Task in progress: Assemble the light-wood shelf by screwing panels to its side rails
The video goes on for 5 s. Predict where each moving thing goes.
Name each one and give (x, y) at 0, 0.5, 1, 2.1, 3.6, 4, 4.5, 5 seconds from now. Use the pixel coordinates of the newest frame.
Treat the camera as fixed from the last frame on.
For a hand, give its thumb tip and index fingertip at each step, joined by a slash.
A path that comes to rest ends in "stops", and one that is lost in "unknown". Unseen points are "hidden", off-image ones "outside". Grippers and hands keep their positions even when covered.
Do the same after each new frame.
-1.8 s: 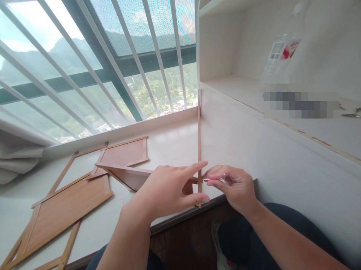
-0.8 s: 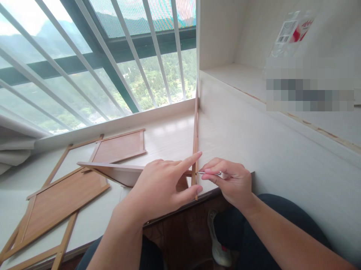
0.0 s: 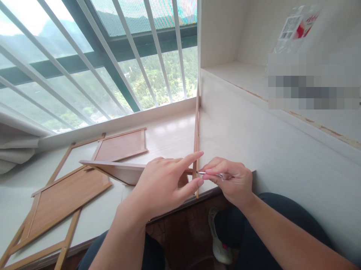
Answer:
light-wood shelf panel: (129, 174) (130, 172) (134, 174) (135, 176) (137, 192) (140, 193) (140, 192) (147, 195)
metal hex key: (213, 175) (213, 175) (216, 176) (211, 177) (209, 176) (206, 175) (206, 171) (197, 173)
left hand: (203, 178)/(203, 155) (198, 172)/(202, 160) (197, 172)/(196, 179) (195, 173)/(198, 178) (199, 179)/(199, 168) (197, 176)/(199, 174) (196, 176)/(199, 173) (181, 172)/(192, 162)
right hand: (203, 178)/(206, 177) (202, 178)/(207, 178) (201, 178)/(204, 178) (213, 185)/(206, 179) (216, 174)/(212, 184) (204, 176)/(207, 185) (205, 167)/(206, 171) (195, 186)/(198, 176)

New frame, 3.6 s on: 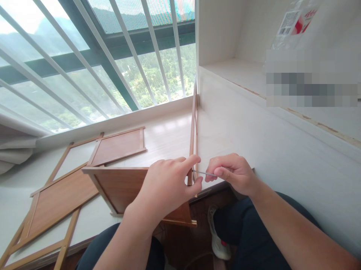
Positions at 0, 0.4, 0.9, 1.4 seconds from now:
light-wood shelf panel: (134, 191) (138, 191) (138, 190) (144, 194)
metal hex key: (206, 174) (204, 173) (204, 169) (195, 171)
left hand: (196, 177)/(196, 167) (195, 174)/(197, 172) (194, 174)/(196, 171) (179, 170)/(190, 160)
right hand: (213, 172)/(209, 182) (201, 174)/(204, 183) (202, 165)/(203, 169) (193, 184)/(196, 174)

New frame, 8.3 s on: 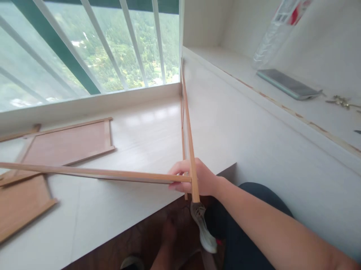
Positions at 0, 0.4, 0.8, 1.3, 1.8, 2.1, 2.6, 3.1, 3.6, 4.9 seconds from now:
light-wood shelf panel: (107, 175) (138, 186) (119, 210) (120, 214) (107, 187) (108, 164) (87, 193) (77, 188) (104, 163) (132, 196)
wooden side rail frame: (187, 127) (196, 127) (208, 122) (220, 126) (195, 121) (195, 111) (187, 106) (189, 113) (187, 110) (205, 147)
metal hex key: hidden (193, 176) (202, 179) hidden hidden hidden hidden (193, 143) (202, 144) (217, 181)
left hand: (192, 221)/(189, 213) (199, 241)/(197, 249) (213, 179)/(206, 158) (218, 166)/(204, 181) (182, 166)/(204, 153) (192, 148)/(203, 144) (187, 155)/(207, 139) (203, 170)/(177, 121) (202, 176)/(194, 144) (219, 192)/(211, 166)
right hand: (168, 190)/(171, 185) (177, 187)/(186, 187) (187, 186)/(194, 189) (209, 188)/(215, 163) (191, 167)/(185, 148) (184, 169)/(181, 168) (180, 168)/(171, 152) (192, 147)/(186, 151) (202, 150)/(194, 151) (225, 185)/(220, 182)

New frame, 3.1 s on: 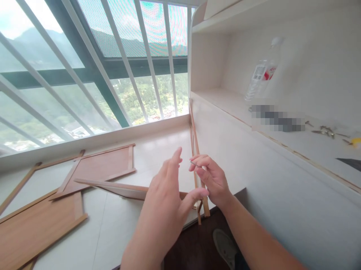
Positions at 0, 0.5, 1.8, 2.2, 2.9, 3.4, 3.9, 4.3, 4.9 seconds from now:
light-wood shelf panel: (135, 192) (142, 180) (158, 204) (166, 208) (148, 216) (159, 209) stops
wooden side rail frame: (195, 146) (194, 143) (208, 170) (212, 169) (207, 172) (207, 168) (209, 164) stops
metal hex key: (199, 167) (206, 167) (219, 198) (224, 200) (224, 209) (220, 206) (226, 198) (220, 199) (224, 199)
left hand: (205, 187)/(188, 153) (207, 193)/(200, 168) (222, 208)/(214, 186) (225, 209)/(209, 184) (214, 210)/(211, 187) (215, 212)/(209, 186) (220, 210)/(213, 187) stops
right hand: (198, 170)/(194, 173) (206, 172)/(200, 173) (226, 202)/(222, 199) (227, 202)/(222, 200) (226, 212)/(222, 209) (222, 210)/(218, 205) (228, 201)/(224, 198) (223, 206)/(216, 200) (225, 203)/(217, 200)

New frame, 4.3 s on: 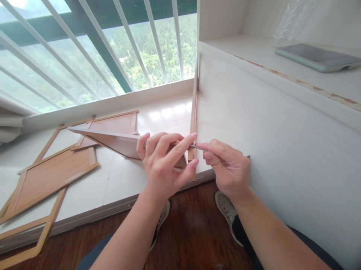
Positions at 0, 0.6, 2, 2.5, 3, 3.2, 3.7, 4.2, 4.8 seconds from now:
light-wood shelf panel: (127, 146) (126, 146) (126, 152) (127, 154) (132, 146) (130, 146) (127, 148) stops
wooden side rail frame: (194, 109) (194, 108) (194, 113) (190, 118) (193, 113) stops
right hand: (204, 157)/(195, 147) (208, 154)/(198, 150) (208, 155)/(199, 150) (211, 153)/(210, 160) (213, 150)/(205, 158) (212, 151)/(205, 159) (213, 148)/(209, 172) (210, 149)/(221, 160) (214, 148)/(221, 165)

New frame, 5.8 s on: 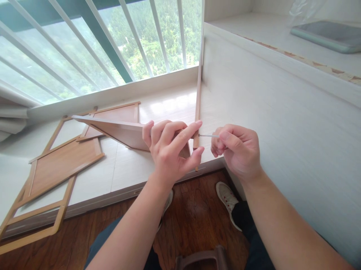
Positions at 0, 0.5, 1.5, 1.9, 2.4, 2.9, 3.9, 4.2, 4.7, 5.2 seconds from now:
light-wood shelf panel: (131, 135) (131, 135) (131, 129) (127, 121) (117, 120) (114, 121) (114, 122) stops
wooden side rail frame: (199, 95) (199, 96) (202, 92) (204, 87) (202, 85) (198, 89) (197, 85) stops
metal hex key: (211, 137) (210, 137) (215, 136) (212, 132) (213, 131) (211, 131) (211, 129) (210, 129) stops
left hand: (204, 148)/(202, 124) (204, 148)/(201, 124) (201, 143)/(200, 122) (189, 137)/(195, 118) stops
right hand: (219, 133)/(223, 152) (220, 136)/(221, 135) (220, 141)/(216, 141) (217, 138)/(212, 138) (214, 139)/(210, 136) (211, 141)/(208, 136) (216, 143)/(208, 133) (216, 139)/(207, 133) (215, 137)/(210, 134) (218, 134)/(214, 137)

